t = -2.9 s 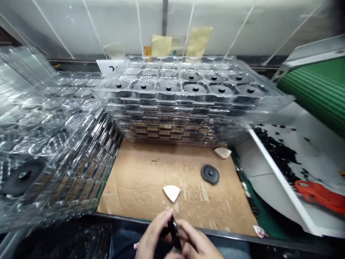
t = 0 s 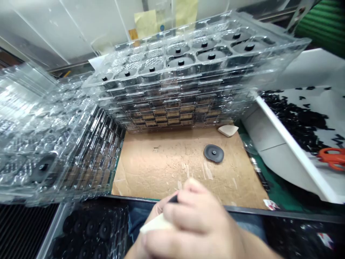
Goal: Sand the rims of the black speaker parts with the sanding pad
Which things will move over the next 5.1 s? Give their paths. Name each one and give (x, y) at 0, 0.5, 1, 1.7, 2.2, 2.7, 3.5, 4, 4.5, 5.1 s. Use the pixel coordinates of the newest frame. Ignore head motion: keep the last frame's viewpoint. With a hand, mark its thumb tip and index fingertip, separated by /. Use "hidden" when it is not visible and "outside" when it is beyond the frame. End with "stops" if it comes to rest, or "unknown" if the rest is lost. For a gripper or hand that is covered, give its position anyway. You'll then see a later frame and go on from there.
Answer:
white triangular sanding pad: (157, 225) (177, 198) (184, 173) (169, 200) (157, 207) (168, 176) (180, 205) (189, 238) (168, 196) (183, 206)
black oval speaker part: hidden hidden (171, 194) (165, 193) (167, 198) (165, 208) (170, 215) (170, 209) (171, 202) (169, 188)
right hand: (180, 221)/(164, 225) (178, 207)/(169, 214) (188, 179)/(174, 179) (168, 192)/(153, 190) (173, 206)/(158, 199) (181, 182)/(165, 181) (184, 202)/(164, 204) (196, 220)/(184, 213) (199, 218)/(177, 205) (191, 199)/(177, 195)

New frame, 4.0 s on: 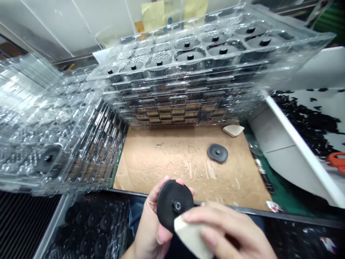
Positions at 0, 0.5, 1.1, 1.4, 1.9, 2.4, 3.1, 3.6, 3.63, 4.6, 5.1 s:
white triangular sanding pad: (192, 236) (172, 194) (186, 203) (197, 191) (172, 194) (176, 205) (184, 223) (191, 196) (183, 195) (201, 178) (161, 188)
black oval speaker part: (176, 206) (177, 199) (173, 186) (170, 184) (176, 202) (179, 206) hidden hidden hidden (170, 178) (170, 188)
left hand: (168, 231)/(167, 180) (173, 218)/(170, 179) (164, 196)/(168, 172) (159, 187)/(165, 169) (171, 200)/(174, 179) (177, 206)/(187, 187) unknown
right hand: (201, 218)/(189, 211) (205, 217)/(183, 203) (196, 197)/(182, 193) (203, 185)/(196, 181) (178, 197)/(163, 192) (193, 205)/(173, 203) (208, 220)/(185, 211) (189, 196)/(173, 202) (189, 193)/(174, 198) (199, 179)/(192, 171) (178, 192)/(163, 184)

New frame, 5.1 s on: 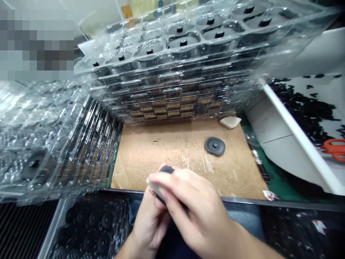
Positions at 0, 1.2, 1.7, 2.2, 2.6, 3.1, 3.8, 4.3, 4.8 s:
white triangular sanding pad: (156, 189) (179, 189) (188, 190) (196, 191) (203, 191) (163, 184) (177, 179) (177, 170) (186, 165)
black oval speaker part: (167, 186) (172, 198) (171, 194) (177, 205) (160, 179) (171, 186) (173, 197) (176, 210) (166, 201)
left hand: (169, 195)/(166, 168) (161, 203)/(170, 175) (162, 217)/(165, 174) (174, 216)/(170, 174) (155, 183)/(154, 159) (166, 185)/(165, 165) unknown
right hand: (175, 191)/(158, 184) (190, 190)/(167, 191) unknown

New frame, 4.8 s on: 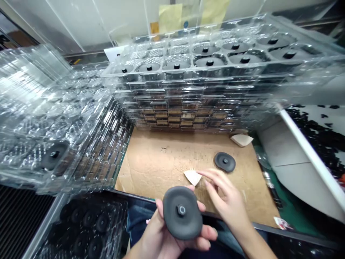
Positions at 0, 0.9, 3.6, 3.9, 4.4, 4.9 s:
black oval speaker part: (182, 212) (199, 246) hidden hidden hidden hidden
black oval speaker part: hidden hidden hidden outside (188, 208) (176, 215)
left hand: (159, 199)/(187, 188) outside/(181, 185) (160, 180)/(163, 173) (167, 182)/(169, 175) (176, 174)/(194, 171) (165, 177)/(189, 176)
right hand: (205, 181)/(196, 175) (208, 256)/(200, 245) (314, 166)/(318, 158) outside (219, 228)/(214, 201) (180, 229)/(175, 190)

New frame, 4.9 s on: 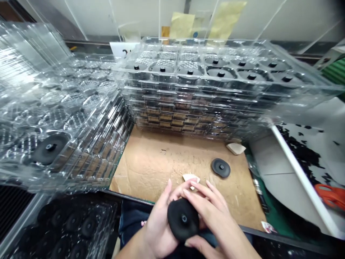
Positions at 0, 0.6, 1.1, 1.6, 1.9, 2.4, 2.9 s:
white triangular sanding pad: (191, 179) (190, 181) (194, 171) (170, 187) (174, 176) (173, 178) (198, 192)
black oval speaker part: (183, 219) (162, 186) (160, 177) (161, 176) (162, 177) (163, 177) (163, 181)
left hand: (170, 180)/(194, 180) (156, 187)/(157, 174) (155, 178)/(150, 169) (161, 179)/(155, 171) (162, 179)/(155, 171) (161, 180)/(155, 171) (160, 184)/(156, 172)
right hand: (187, 234)/(185, 193) (187, 187)/(185, 173) (193, 172)/(190, 167) (171, 177)/(166, 178) (172, 176)/(166, 178) (173, 178)/(166, 180) (201, 185)/(195, 182)

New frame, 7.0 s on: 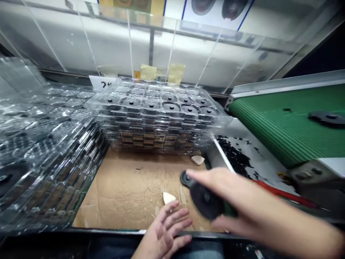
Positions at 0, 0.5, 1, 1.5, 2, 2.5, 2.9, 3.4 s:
white triangular sanding pad: (169, 199) (169, 199) (168, 200) (169, 196) (162, 203) (153, 208) (164, 215) (168, 218)
black oval speaker part: (207, 199) (147, 229) (130, 204) (140, 204) (146, 209) (147, 212) (145, 216) (142, 206)
left hand: (165, 237)/(174, 204) (136, 224)/(149, 207) (120, 205)/(128, 193) (135, 209)/(135, 192) (146, 220)/(138, 198) (151, 220)/(140, 197) (150, 222)/(140, 199) (135, 207)/(137, 192)
right hand: (211, 209)/(191, 170) (146, 258)/(149, 204) (167, 205)/(165, 193) (170, 195)/(165, 192) (164, 216)/(156, 211) (168, 209)/(157, 197) (169, 215)/(159, 208) (173, 214)/(167, 210)

